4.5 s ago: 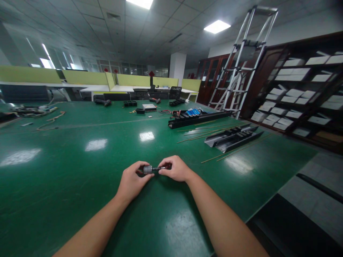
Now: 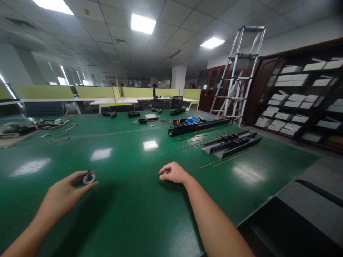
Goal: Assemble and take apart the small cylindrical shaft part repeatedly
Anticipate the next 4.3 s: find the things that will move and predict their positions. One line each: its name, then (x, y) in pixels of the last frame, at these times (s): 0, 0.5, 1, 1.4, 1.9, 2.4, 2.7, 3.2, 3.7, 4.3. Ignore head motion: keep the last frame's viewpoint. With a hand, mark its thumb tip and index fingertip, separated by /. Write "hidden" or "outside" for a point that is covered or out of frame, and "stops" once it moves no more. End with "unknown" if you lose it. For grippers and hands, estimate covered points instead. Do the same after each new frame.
small cylindrical metal shaft part: hidden (144, 171) (149, 173) stops
right hand: (160, 179)/(160, 175) (157, 177)/(156, 166) (155, 177)/(154, 170) (155, 177)/(154, 172) (154, 177)/(155, 174) (156, 177)/(155, 174) (156, 177)/(155, 175) (157, 176)/(156, 174) (158, 176)/(158, 174) (159, 175)/(159, 173)

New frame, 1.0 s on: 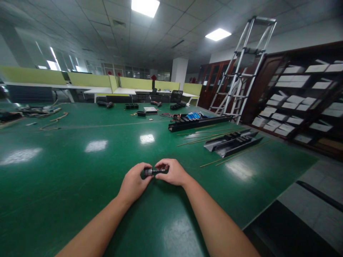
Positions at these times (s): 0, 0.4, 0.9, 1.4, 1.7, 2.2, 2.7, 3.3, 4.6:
right hand: (156, 177)/(155, 169) (156, 176)/(155, 171) (156, 177)/(156, 173) (157, 176)/(156, 173) (158, 177)/(157, 174) (158, 176)/(158, 173) (160, 175)/(159, 172) (161, 174)/(160, 172) (163, 173)/(163, 170)

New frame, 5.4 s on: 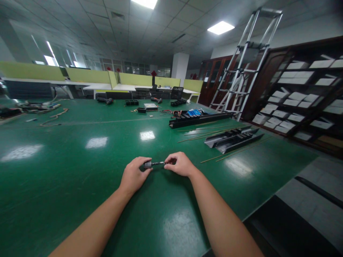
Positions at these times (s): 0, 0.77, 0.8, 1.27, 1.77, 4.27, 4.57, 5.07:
small cylindrical metal shaft part: (150, 165) (102, 170) (102, 170) hidden hidden hidden (151, 162) (148, 163)
left hand: (150, 168)/(152, 161) (117, 169)/(112, 164) unknown

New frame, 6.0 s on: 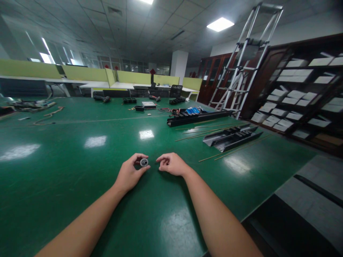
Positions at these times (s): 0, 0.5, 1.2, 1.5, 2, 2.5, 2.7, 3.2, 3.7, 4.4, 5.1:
small cylindrical metal shaft part: (144, 163) (145, 157) (147, 165) (148, 165) (149, 165) (149, 165) (148, 164) (148, 164) (148, 163) (147, 163) (97, 160)
right hand: (160, 170)/(156, 163) (160, 170)/(156, 163) (158, 169)/(155, 160) (156, 170)/(154, 163) (155, 168)/(153, 165) (156, 167)/(155, 165) (157, 166)/(156, 164) (157, 167)/(157, 164) (159, 166)/(158, 164) (160, 165)/(160, 163) (165, 164)/(165, 162)

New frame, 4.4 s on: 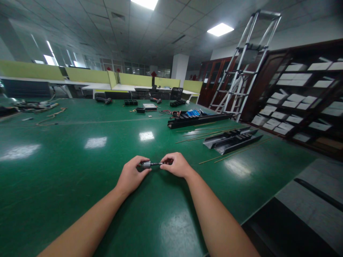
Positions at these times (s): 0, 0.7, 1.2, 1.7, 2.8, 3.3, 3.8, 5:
small cylindrical metal shaft part: (148, 164) (101, 160) hidden hidden hidden hidden (74, 172) (145, 165)
left hand: (150, 168)/(150, 161) (106, 166)/(105, 162) unknown
right hand: (161, 167)/(161, 165) (166, 166)/(166, 163) (166, 168)/(166, 165) (164, 172)/(164, 172) (163, 172)/(162, 171) (163, 172)/(163, 171) (163, 172)/(162, 171) (157, 176)/(155, 166)

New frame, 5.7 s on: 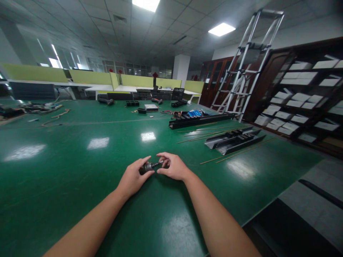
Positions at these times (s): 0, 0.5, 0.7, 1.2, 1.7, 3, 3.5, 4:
small cylindrical metal shaft part: (149, 167) (151, 168) (151, 168) (151, 168) (151, 167) (70, 176) hidden hidden
left hand: (153, 171)/(152, 159) (152, 171)/(154, 165) (152, 172)/(154, 164) (153, 172)/(153, 164) (152, 171)/(152, 163) (74, 181)/(78, 176) unknown
right hand: (158, 172)/(156, 157) (157, 172)/(155, 167) (157, 171)/(155, 167) (158, 170)/(156, 167) (158, 170)/(157, 166) (166, 168)/(165, 165) (166, 169)/(165, 167) (167, 169)/(166, 168)

